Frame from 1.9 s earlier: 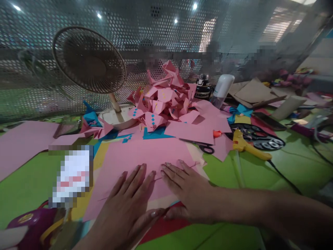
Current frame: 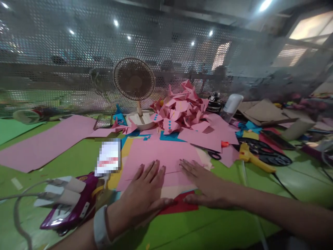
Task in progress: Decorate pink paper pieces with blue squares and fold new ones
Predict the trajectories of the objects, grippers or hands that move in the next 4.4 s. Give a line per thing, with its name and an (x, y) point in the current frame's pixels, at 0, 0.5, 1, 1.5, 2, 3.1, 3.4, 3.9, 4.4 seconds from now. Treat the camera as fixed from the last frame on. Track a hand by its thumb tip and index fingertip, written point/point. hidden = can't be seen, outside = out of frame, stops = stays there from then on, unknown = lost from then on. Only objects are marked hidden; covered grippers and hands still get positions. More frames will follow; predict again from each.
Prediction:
folded pink paper: (174, 178) (173, 181) (166, 185) (173, 180) (173, 181) (163, 185) (161, 186) (166, 182) (173, 163)
left hand: (170, 202)/(168, 169) (163, 210)/(159, 173) (162, 216)/(158, 173) (163, 212)/(160, 173) (164, 213)/(160, 173) (153, 183)/(137, 189) (135, 188)/(122, 186) (150, 160)/(140, 176) (164, 158)/(159, 174)
right hand: (189, 201)/(180, 167) (206, 190)/(198, 162) (154, 183)/(168, 183) (188, 174)/(200, 175) (184, 164)/(195, 168) (172, 178)/(185, 177) (173, 178)/(184, 178) (178, 172)/(182, 166) (181, 160)/(185, 160)

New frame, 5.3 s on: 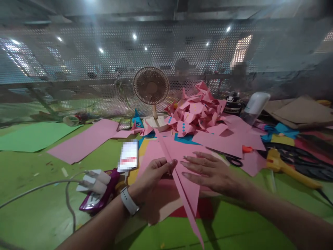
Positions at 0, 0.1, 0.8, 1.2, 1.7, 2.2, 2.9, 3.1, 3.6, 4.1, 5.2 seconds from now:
folded pink paper: (182, 183) (183, 185) (185, 191) (187, 192) (185, 166) (181, 157) (182, 157) (181, 156) (181, 158) (181, 157) (179, 159)
left hand: (178, 162)/(176, 171) (178, 165)/(177, 173) (183, 172)/(184, 168) (184, 175)/(186, 163) (187, 180)/(196, 175) (182, 169)/(185, 167) (181, 167)/(182, 166) (180, 167)/(180, 173) (181, 168)/(178, 176) (181, 167)/(180, 173) (184, 173)/(182, 171)
right hand: (198, 180)/(185, 177) (197, 182)/(183, 178) (195, 193)/(181, 191) (195, 192)/(184, 189) (193, 175)/(192, 167) (201, 160)/(205, 141) (196, 157)/(196, 163) (196, 157)/(197, 164) (196, 157)/(197, 164) (199, 154)/(198, 165) (197, 156)/(194, 164)

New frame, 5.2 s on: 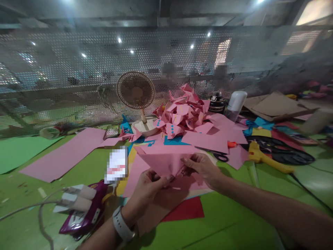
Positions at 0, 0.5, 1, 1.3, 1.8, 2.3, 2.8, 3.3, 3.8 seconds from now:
folded pink paper: (166, 163) (166, 162) (169, 164) (166, 161) (171, 164) (169, 163) (171, 164) (169, 159) (175, 172)
left hand: (172, 177)/(171, 175) (172, 175)/(172, 172) (175, 180)/(174, 178) (170, 176)/(169, 173) (177, 182)/(177, 173) (172, 180)/(171, 175) (175, 184)/(175, 171) (156, 161)/(165, 164) (166, 174)/(167, 166)
right hand: (183, 159)/(182, 166) (189, 152)/(185, 165) (182, 162)/(189, 177) (195, 142)/(198, 156) (177, 172)/(184, 183) (188, 159)/(195, 165) (184, 171)/(193, 175) (182, 168)/(193, 173) (181, 166)/(198, 173)

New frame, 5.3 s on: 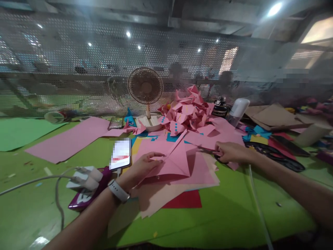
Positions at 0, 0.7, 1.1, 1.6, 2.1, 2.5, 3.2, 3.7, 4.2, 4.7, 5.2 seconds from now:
folded pink paper: (174, 161) (174, 164) (173, 163) (171, 160) (169, 157) (172, 159) (172, 158) (173, 155) (175, 155) (176, 151) (167, 154)
black-handled scissors: (214, 152) (218, 158) (204, 162) (193, 154) (197, 146) (197, 148) (194, 154) (199, 143) (202, 143) (206, 141) (197, 151)
left hand: (166, 161)/(166, 156) (166, 163)/(166, 158) (165, 163)/(166, 158) (163, 160)/(164, 155) (161, 156)/(162, 153) (165, 158)/(165, 155) (164, 157)/(165, 153) (163, 155)/(164, 151) (166, 156)/(168, 152) (168, 160)/(173, 158) (171, 166)/(174, 170)
right hand: (222, 158)/(218, 152) (227, 164)/(226, 165) (211, 159)/(210, 165) (202, 157)/(201, 160) (198, 154)/(197, 154) (198, 160)/(198, 157) (197, 155)/(195, 150) (203, 152)/(197, 138) (197, 153)/(198, 146) (195, 155)/(201, 145) (191, 164)/(193, 154)

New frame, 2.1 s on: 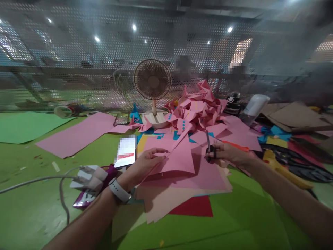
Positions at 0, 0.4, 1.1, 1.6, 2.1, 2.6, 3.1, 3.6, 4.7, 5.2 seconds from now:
folded pink paper: (177, 158) (179, 160) (180, 159) (181, 156) (184, 156) (185, 152) (175, 155) (166, 145) (171, 149) (171, 148)
black-handled scissors: (209, 147) (209, 150) (204, 156) (211, 145) (214, 145) (218, 143) (208, 154) (200, 176) stops
left hand: (168, 157)/(169, 153) (172, 159)/(172, 156) (172, 158)/(172, 154) (171, 156)/(171, 151) (174, 158)/(176, 152) (176, 162)/(181, 160) (179, 168)/(182, 173) (170, 153)/(167, 166) (173, 158)/(176, 166) (175, 158)/(175, 168)
right hand: (208, 156)/(207, 156) (208, 163)/(208, 160) (207, 157)/(205, 151) (216, 155)/(208, 138) (209, 156)/(209, 147) (207, 158)/(212, 147) (202, 168)/(203, 157) (199, 192)/(201, 188) (200, 191)/(200, 190) (200, 189)/(201, 190)

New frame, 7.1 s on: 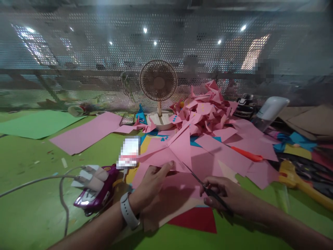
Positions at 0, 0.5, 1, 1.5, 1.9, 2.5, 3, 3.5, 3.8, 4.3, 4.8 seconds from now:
folded pink paper: (172, 153) (172, 153) (174, 155) (174, 156) (177, 158) (179, 162) (180, 163) stops
left hand: (174, 163)/(176, 175) (174, 162)/(172, 177) (176, 165)/(181, 178) (178, 167)/(183, 180) (180, 168)/(186, 184) (184, 175)/(185, 193) (185, 177)/(186, 195) (186, 179)/(185, 197) stops
right hand: (201, 206)/(203, 200) (200, 204)/(202, 199) (200, 203)/(203, 199) (201, 203)/(201, 197) (200, 203)/(203, 198) (200, 201)/(211, 199) (201, 201)/(209, 197) (201, 198)/(208, 199) (201, 198)/(207, 198) (201, 198)/(208, 199) (201, 198)/(209, 200)

